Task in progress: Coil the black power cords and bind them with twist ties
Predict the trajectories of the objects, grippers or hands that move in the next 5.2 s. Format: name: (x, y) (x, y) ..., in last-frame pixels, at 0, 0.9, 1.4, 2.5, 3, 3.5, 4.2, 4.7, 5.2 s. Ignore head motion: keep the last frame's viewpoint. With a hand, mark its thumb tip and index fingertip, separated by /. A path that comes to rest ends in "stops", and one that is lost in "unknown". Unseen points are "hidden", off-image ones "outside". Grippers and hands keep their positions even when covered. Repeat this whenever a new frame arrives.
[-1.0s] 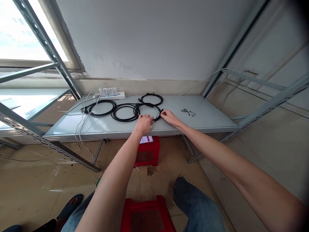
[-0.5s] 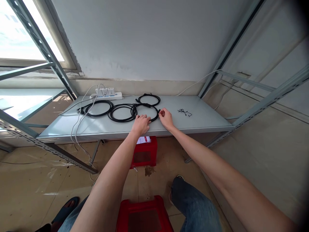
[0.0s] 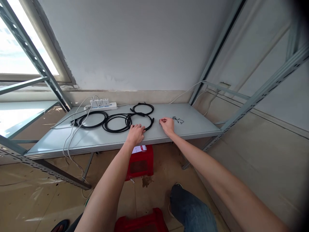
black twist tie: (160, 121) (180, 116) hidden hidden hidden hidden hidden hidden hidden
right hand: (160, 120)/(160, 121) (181, 117)/(180, 116) (176, 117)/(172, 113) (161, 120)/(158, 120) (158, 125)/(153, 125) (157, 125)/(156, 125) (150, 126)/(150, 127) (155, 124)/(156, 127) (152, 123)/(154, 124)

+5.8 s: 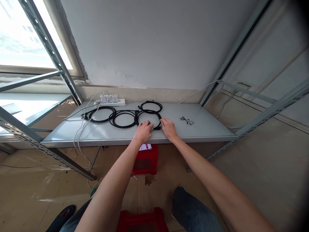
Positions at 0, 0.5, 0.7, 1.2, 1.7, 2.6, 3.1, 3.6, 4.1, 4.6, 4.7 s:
black twist tie: (160, 122) (161, 123) (162, 124) (162, 125) (163, 122) (177, 119) (188, 115) hidden hidden hidden hidden
left hand: (151, 129)/(153, 130) (151, 128)/(152, 130) (151, 128)/(152, 130) (151, 128)/(152, 130) (151, 128)/(152, 130) (150, 128)/(152, 130) (150, 128)/(152, 130) (150, 128)/(152, 129) (153, 129)/(151, 131) (152, 133)/(149, 138) (151, 130)/(148, 136)
right hand: (162, 121)/(159, 124) (160, 121)/(163, 122) (160, 120)/(163, 121) (162, 127)/(162, 126) (163, 124)/(163, 125) (177, 119)/(177, 121) (188, 116)/(187, 115) (168, 124)/(165, 121) (167, 123)/(166, 121) (169, 126)/(166, 120) (170, 124)/(167, 119)

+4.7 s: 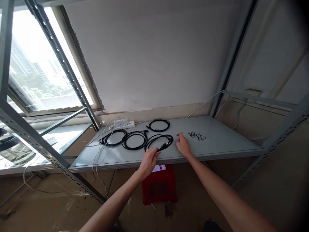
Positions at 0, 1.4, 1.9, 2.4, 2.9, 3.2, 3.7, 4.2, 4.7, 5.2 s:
coiled black power cord: (159, 142) (152, 140) (152, 140) (152, 140) (152, 140) (152, 140) (152, 140) (152, 139) (152, 133) (145, 125)
coiled black power cord: (159, 126) (159, 126) (159, 124) (160, 123) (157, 115) (161, 114) (162, 136) (165, 136) (169, 133) (172, 131)
left hand: (159, 151)/(157, 157) (150, 151)/(150, 147) (165, 131)/(163, 128) (165, 127)/(166, 124) (159, 116)/(161, 115) (159, 119)/(161, 122) (160, 141)/(160, 144) (158, 147)/(159, 141) (149, 140)/(152, 141) (146, 129)/(148, 129)
right hand: (179, 141)/(176, 135) (176, 137)/(175, 138) (176, 138)/(175, 138) (179, 139)/(175, 138) (178, 140)/(174, 138) (178, 140)/(176, 136) (177, 140)/(176, 128) (177, 139)/(174, 139) (180, 136)/(178, 135) (182, 133)/(179, 133)

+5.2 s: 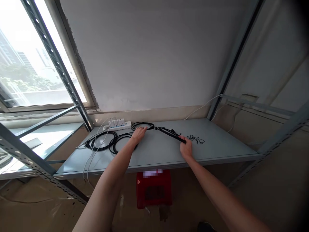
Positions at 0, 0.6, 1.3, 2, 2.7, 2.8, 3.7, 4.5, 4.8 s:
coiled black power cord: (171, 134) (168, 137) (157, 145) (158, 149) (153, 141) stops
left hand: (144, 131)/(146, 131) (153, 132)/(154, 126) (142, 152)/(147, 150) (153, 160)/(154, 161) (158, 151)/(156, 149) stops
right hand: (182, 137)/(178, 137) (180, 137)/(177, 140) (178, 143)/(181, 133) (179, 142)/(179, 135) (166, 146)/(167, 148) (162, 150)/(163, 149) (160, 143)/(159, 145) (161, 143)/(160, 146) (159, 142)/(163, 145)

